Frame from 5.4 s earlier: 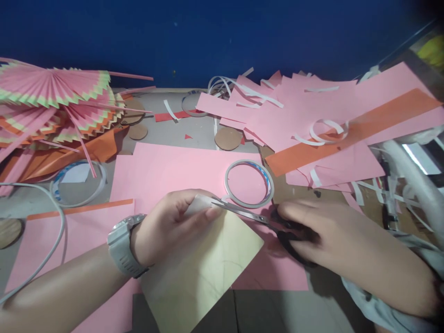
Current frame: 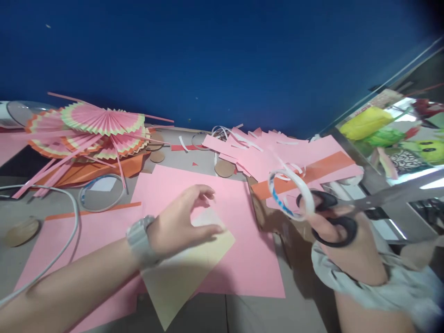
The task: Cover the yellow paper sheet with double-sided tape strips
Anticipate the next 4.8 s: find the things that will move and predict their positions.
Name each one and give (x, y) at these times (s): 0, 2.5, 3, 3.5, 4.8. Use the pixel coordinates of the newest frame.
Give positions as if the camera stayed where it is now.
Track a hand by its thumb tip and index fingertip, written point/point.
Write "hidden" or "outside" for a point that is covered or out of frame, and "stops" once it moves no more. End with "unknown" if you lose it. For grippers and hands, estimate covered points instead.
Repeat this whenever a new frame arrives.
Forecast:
yellow paper sheet: (186, 264) (203, 266) (204, 265) (202, 268) (202, 274)
black-handled scissors: (357, 205) hidden hidden (244, 242) (244, 241)
double-sided tape roll: (291, 195) (266, 194) stops
left hand: (222, 229)/(216, 196) (226, 233)/(215, 245) (225, 232)/(212, 243) (222, 225)/(205, 239) (218, 224)/(203, 239)

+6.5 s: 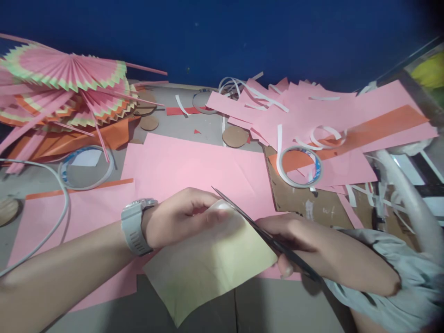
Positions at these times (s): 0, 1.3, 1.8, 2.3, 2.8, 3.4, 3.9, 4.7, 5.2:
yellow paper sheet: (208, 259) (208, 256) (206, 257) (192, 258) stops
black-handled scissors: (258, 228) (255, 227) (265, 209) (255, 204) (241, 222) (237, 224) (239, 224) (239, 229) (238, 231)
left hand: (234, 211)/(207, 226) (229, 211)/(202, 223) (233, 217)/(230, 223) (221, 195)/(225, 186) (237, 225)/(211, 230) (228, 216)/(209, 233) (217, 185)/(192, 197) (190, 145)/(189, 151) (227, 222)/(221, 222)
right hand: (266, 256)/(280, 260) (272, 251)/(264, 259) (266, 226)/(267, 229) (274, 212)/(281, 203) (256, 227)/(265, 215) (253, 229)/(261, 219) (257, 228)/(262, 220) (257, 229)/(264, 226) (254, 230)/(261, 228)

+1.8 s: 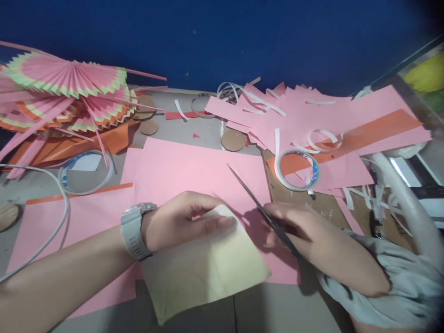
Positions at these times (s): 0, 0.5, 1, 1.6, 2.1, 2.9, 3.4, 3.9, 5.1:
yellow paper sheet: (205, 261) (191, 262) stops
black-handled scissors: (264, 213) (253, 207) (240, 226) (236, 228) (238, 228) (237, 233) (237, 234) (230, 241) (226, 244)
left hand: (231, 222)/(229, 227) (219, 200)/(224, 191) (235, 229)/(210, 234) (226, 220)/(207, 237) (216, 189)/(191, 201) (189, 151)/(188, 156) (225, 226)/(220, 226) (214, 230)/(208, 242) (208, 235)/(208, 245)
right hand: (265, 230)/(265, 232) (272, 216)/(279, 206) (255, 231)/(263, 219) (252, 233)/(259, 223) (256, 232)/(261, 224) (255, 233)/(263, 229) (253, 234)/(260, 232) (250, 238)/(259, 237) (244, 249)/(259, 239)

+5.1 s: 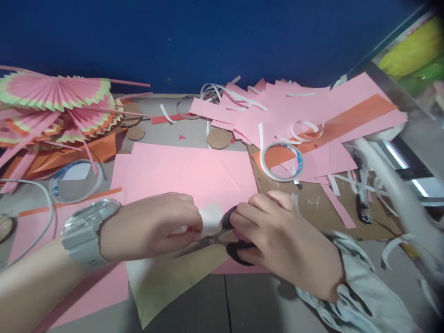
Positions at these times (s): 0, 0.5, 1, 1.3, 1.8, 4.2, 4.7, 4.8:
black-handled scissors: (215, 240) (217, 241) (219, 240) (221, 236) (253, 192) (233, 207) stops
left hand: (194, 231)/(194, 241) (190, 227)/(182, 240) (193, 221)/(190, 232) (191, 204)/(177, 216) (182, 182)/(175, 186) (163, 150)/(171, 156) (165, 151)/(171, 162) (165, 151)/(171, 162)
right hand: (233, 243)/(245, 232) (241, 240)/(254, 241) (247, 238)/(257, 240) (248, 235)/(252, 236) (268, 204)/(269, 199) unknown

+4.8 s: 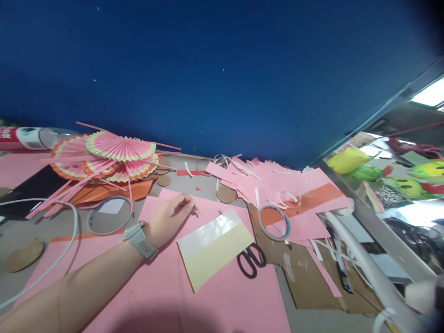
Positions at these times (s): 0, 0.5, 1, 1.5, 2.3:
double-sided tape roll: (274, 222) (274, 222) (260, 212) (238, 224) (238, 225)
left hand: (194, 203)/(195, 211) (201, 219)/(204, 219) (194, 209)/(196, 216) (205, 223)/(203, 231) (189, 201)/(184, 213)

